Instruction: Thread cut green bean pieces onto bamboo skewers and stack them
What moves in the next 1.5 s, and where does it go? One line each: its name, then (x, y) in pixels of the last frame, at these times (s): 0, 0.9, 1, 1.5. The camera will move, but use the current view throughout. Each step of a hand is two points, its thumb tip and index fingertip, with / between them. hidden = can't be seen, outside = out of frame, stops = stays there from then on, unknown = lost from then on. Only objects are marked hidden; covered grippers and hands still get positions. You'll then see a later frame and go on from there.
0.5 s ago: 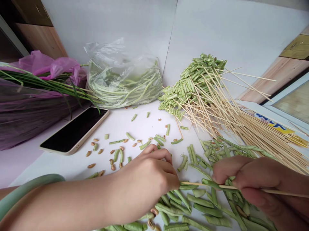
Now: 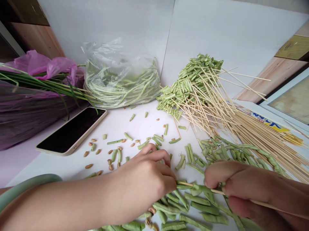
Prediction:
bamboo skewer: hidden (245, 134) (244, 134) (226, 161)
longer green bean piece: hidden (208, 148) (209, 146) (208, 156)
shorter green bean piece: hidden (176, 167) (173, 161) (159, 146)
left hand: (170, 188)/(174, 197) (171, 169)/(171, 159) (172, 165)/(167, 158) (162, 147)/(163, 152)

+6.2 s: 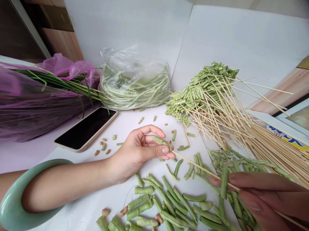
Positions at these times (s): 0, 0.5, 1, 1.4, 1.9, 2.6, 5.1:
bamboo skewer: hidden hidden hidden (248, 169) (246, 168) (242, 176) hidden
longer green bean piece: hidden hidden hidden (221, 162) (216, 162) (212, 167) hidden
shorter green bean piece: (163, 142) (161, 148) (161, 151) (167, 142) (165, 146) (165, 150) (171, 144)
left hand: (171, 151)/(165, 139) (173, 154)/(166, 148) (175, 160)/(166, 153) (172, 149)/(167, 139) (172, 152)/(170, 149) (174, 154)/(172, 151) (173, 151)/(170, 142)

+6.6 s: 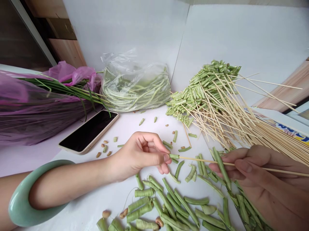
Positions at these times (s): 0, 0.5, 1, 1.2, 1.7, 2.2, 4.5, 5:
bamboo skewer: (241, 166) (270, 138) (257, 154) (255, 161) (253, 168) (283, 174) hidden (267, 201)
longer green bean piece: (221, 166) (261, 138) (235, 155) (228, 163) (221, 172) (251, 186) hidden (236, 199)
shorter green bean piece: (173, 156) (209, 129) (187, 149) (180, 159) (175, 172) (213, 193) hidden (180, 192)
left hand: (173, 160)/(168, 156) (170, 151)/(167, 151) (173, 156)/(171, 151) (176, 169)/(175, 164) (175, 175)/(174, 177) (180, 177)/(177, 178) (181, 183)/(179, 184) (184, 200)/(170, 215)
right hand: (232, 162)/(238, 170) (268, 137)/(276, 141) (245, 148)/(253, 158) (235, 158)/(242, 165) (224, 165)/(234, 172) (254, 171)/(258, 179) unknown

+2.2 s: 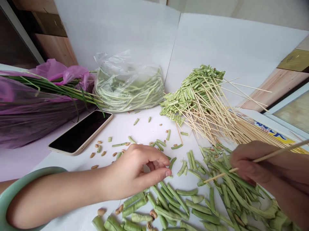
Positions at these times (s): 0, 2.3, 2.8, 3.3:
bamboo skewer: (253, 162) hidden (241, 185) (253, 146)
longer green bean piece: (231, 175) hidden (218, 186) (249, 147)
shorter green bean piece: (201, 184) hidden (171, 184) (162, 169)
left hand: (172, 171)/(169, 173) (173, 176)/(171, 178) (175, 190)/(162, 205) (174, 182)/(169, 180)

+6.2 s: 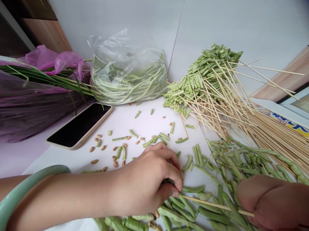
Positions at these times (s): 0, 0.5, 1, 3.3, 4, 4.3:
bamboo skewer: hidden hidden (254, 182) hidden (239, 154) (241, 156)
longer green bean piece: hidden hidden (221, 189) hidden (195, 145) (193, 147)
shorter green bean piece: (180, 196) (179, 196) (181, 195) (167, 136) (158, 139) (159, 140)
left hand: (176, 189)/(183, 199) (176, 189)/(184, 199) (180, 188)/(186, 186) (174, 146)/(170, 146) (167, 141)/(161, 141) (165, 143)/(162, 143)

